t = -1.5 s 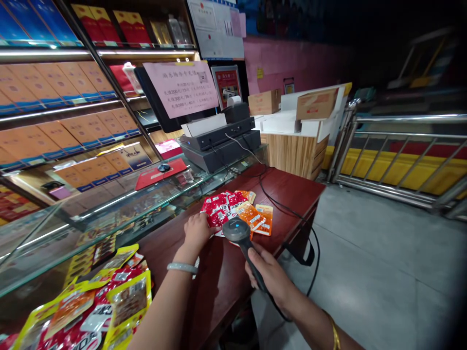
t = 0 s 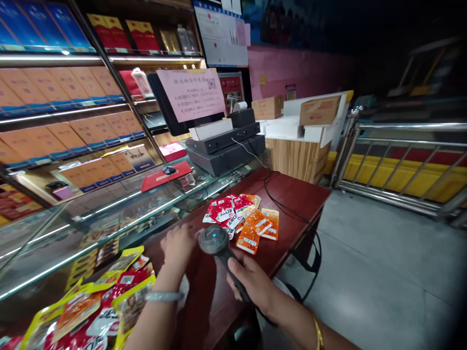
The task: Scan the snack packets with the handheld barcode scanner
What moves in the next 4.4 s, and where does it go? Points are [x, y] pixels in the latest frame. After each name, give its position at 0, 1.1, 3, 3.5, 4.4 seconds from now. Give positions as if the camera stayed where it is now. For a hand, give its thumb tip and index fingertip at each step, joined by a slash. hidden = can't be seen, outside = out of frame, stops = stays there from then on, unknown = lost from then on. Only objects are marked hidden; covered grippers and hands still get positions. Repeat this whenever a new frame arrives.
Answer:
gray handheld barcode scanner: [223, 255] [226, 244] [228, 250] [199, 288] [230, 248]
red and white snack packet: [218, 210] [203, 228] hidden hidden hidden
red and white snack packet: hidden hidden hidden [163, 244] [158, 268]
left hand: [198, 230]/[191, 228] [211, 237]/[203, 234] unknown
right hand: [230, 258]/[223, 267] [233, 248]/[230, 260] [233, 255]/[229, 260] [204, 295]/[198, 291] [236, 249]/[228, 251]

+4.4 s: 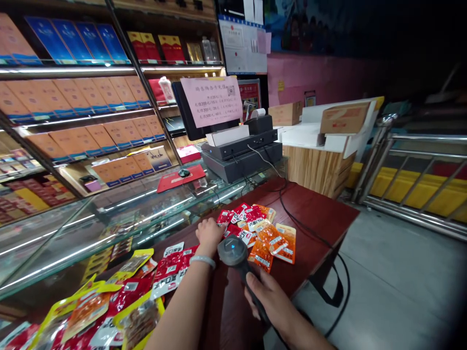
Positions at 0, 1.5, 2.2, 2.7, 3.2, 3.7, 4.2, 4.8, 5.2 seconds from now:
gray handheld barcode scanner: [242, 266] [222, 295] [271, 274] [267, 275] [238, 282] [204, 297] [177, 320] [242, 286] [241, 284]
red and white snack packet: [224, 220] [189, 265] [189, 265] [189, 265] hidden hidden hidden hidden hidden
red and white snack packet: hidden [235, 234] [235, 234] [235, 232] [206, 251] [172, 265] [135, 290] [139, 295] [139, 295]
red and white snack packet: [235, 255] [235, 255] [235, 255] [235, 255] [235, 255] [235, 255] [235, 255] [223, 273] [209, 260]
right hand: [248, 271]/[238, 268] [230, 310]/[221, 306] [280, 287]/[272, 290] [275, 288]/[263, 281] [245, 296]/[240, 300] [208, 313]/[209, 320] [180, 337]/[182, 328] [248, 297]/[248, 309] [248, 296]/[250, 310]

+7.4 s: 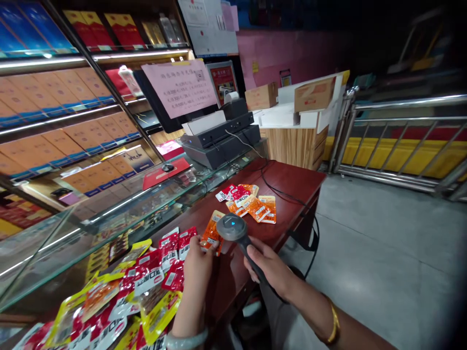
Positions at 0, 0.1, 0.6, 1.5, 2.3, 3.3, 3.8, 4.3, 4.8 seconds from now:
gray handheld barcode scanner: [242, 241] [234, 244] [241, 240] [270, 222] [213, 252] [277, 228] [260, 236] [213, 260] [237, 243]
orange snack packet: [212, 232] [206, 237] [202, 242] [192, 253] [192, 253] [192, 253] [192, 253] hidden hidden
orange snack packet: [258, 209] [258, 209] [258, 209] [246, 207] [184, 239] [165, 257] stops
orange snack packet: [269, 209] [269, 209] [269, 209] [269, 209] [269, 209] [267, 202] [235, 214] hidden hidden
left hand: [215, 241]/[205, 239] [209, 245]/[200, 244] [202, 236]/[194, 235] [246, 214]/[242, 213] [184, 254]/[177, 255] [254, 212]/[251, 214] [238, 230]/[238, 227] unknown
right hand: [248, 245]/[239, 247] [241, 249]/[233, 252] [247, 246]/[238, 247] [276, 225]/[266, 227] [218, 258]/[212, 259] [284, 231]/[272, 230] [267, 242]/[255, 238] [218, 268]/[212, 268] [242, 247]/[235, 250]

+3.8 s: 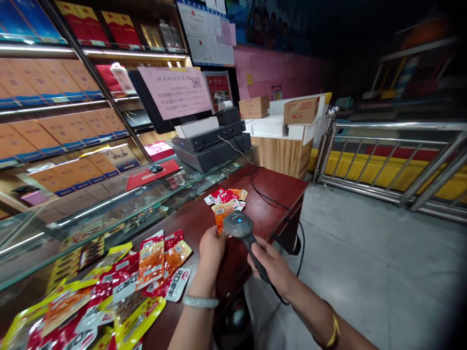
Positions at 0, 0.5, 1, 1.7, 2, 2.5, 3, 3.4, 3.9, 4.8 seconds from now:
gray handheld barcode scanner: [246, 238] [198, 261] [223, 245] [242, 232] [245, 232] [241, 237] [232, 240] [205, 251] [210, 245] [247, 226]
orange snack packet: [223, 217] hidden hidden [160, 254] [160, 254] [160, 254] hidden hidden hidden hidden
orange snack packet: [222, 212] [222, 212] [222, 212] [222, 212] [217, 208] [216, 233] [206, 227] [182, 238] [176, 251] [167, 273]
right hand: [252, 243]/[241, 240] [203, 267]/[197, 270] [228, 248]/[220, 253] [246, 235]/[239, 238] [249, 235]/[242, 237] [246, 240]/[238, 243] [238, 244]/[229, 243] [211, 256]/[203, 258] [218, 248]/[209, 250] [253, 228]/[243, 230]

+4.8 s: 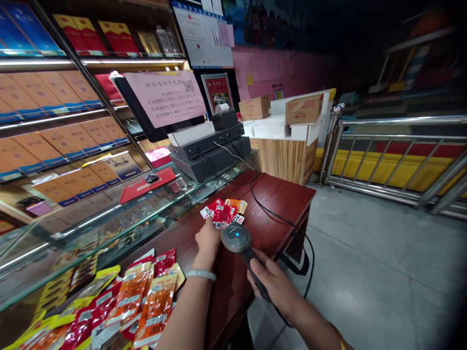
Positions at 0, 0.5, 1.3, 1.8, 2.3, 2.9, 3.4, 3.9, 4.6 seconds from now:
gray handheld barcode scanner: [244, 252] [210, 259] [214, 253] [246, 238] [234, 247] [196, 282] [242, 254] [254, 245] [229, 260]
red and white snack packet: [220, 219] [186, 249] [129, 294] hidden hidden hidden hidden hidden hidden
red and white snack packet: [218, 206] [218, 206] [218, 206] [220, 209] [209, 229] [151, 274] [153, 288] stops
red and white snack packet: [234, 217] [234, 217] [234, 217] [234, 217] [234, 217] [234, 217] [231, 219] [221, 232] [203, 247]
left hand: [223, 225]/[214, 223] [196, 256]/[190, 255] [196, 246]/[195, 237] [221, 221]/[219, 209] [210, 236]/[200, 230] [150, 270]/[133, 268] [221, 226]/[224, 216] [226, 239]/[228, 236] [207, 251]/[197, 246]
right hand: [251, 257]/[241, 254] [215, 266]/[212, 274] [219, 258]/[213, 262] [252, 241]/[245, 241] [240, 254]/[232, 251] [201, 293]/[196, 288] [248, 260]/[240, 255] [260, 250]/[250, 247] [234, 269]/[226, 266]

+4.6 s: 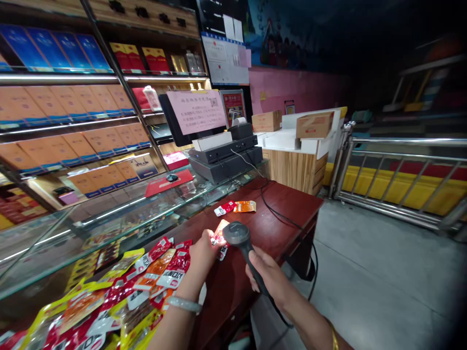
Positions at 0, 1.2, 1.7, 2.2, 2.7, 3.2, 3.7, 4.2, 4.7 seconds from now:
gray handheld barcode scanner: [244, 246] [246, 237] [235, 247] [198, 270] [243, 234] [270, 208] [250, 227] [186, 281] [209, 276]
red and white snack packet: [225, 208] [226, 206] [210, 239] hidden hidden hidden hidden hidden hidden
orange snack packet: [245, 206] [245, 206] [245, 206] [245, 206] [245, 206] [248, 204] [220, 222] [163, 270] [186, 295]
left hand: [221, 243]/[213, 238] [226, 213]/[218, 209] [212, 246]/[202, 240] unknown
right hand: [251, 251]/[241, 253] [252, 236]/[243, 240] [240, 249]/[232, 253] [203, 274]/[198, 277] [249, 235]/[241, 243] [274, 207]/[267, 215] [256, 230]/[249, 240] [192, 285]/[187, 294] [213, 280]/[210, 286]

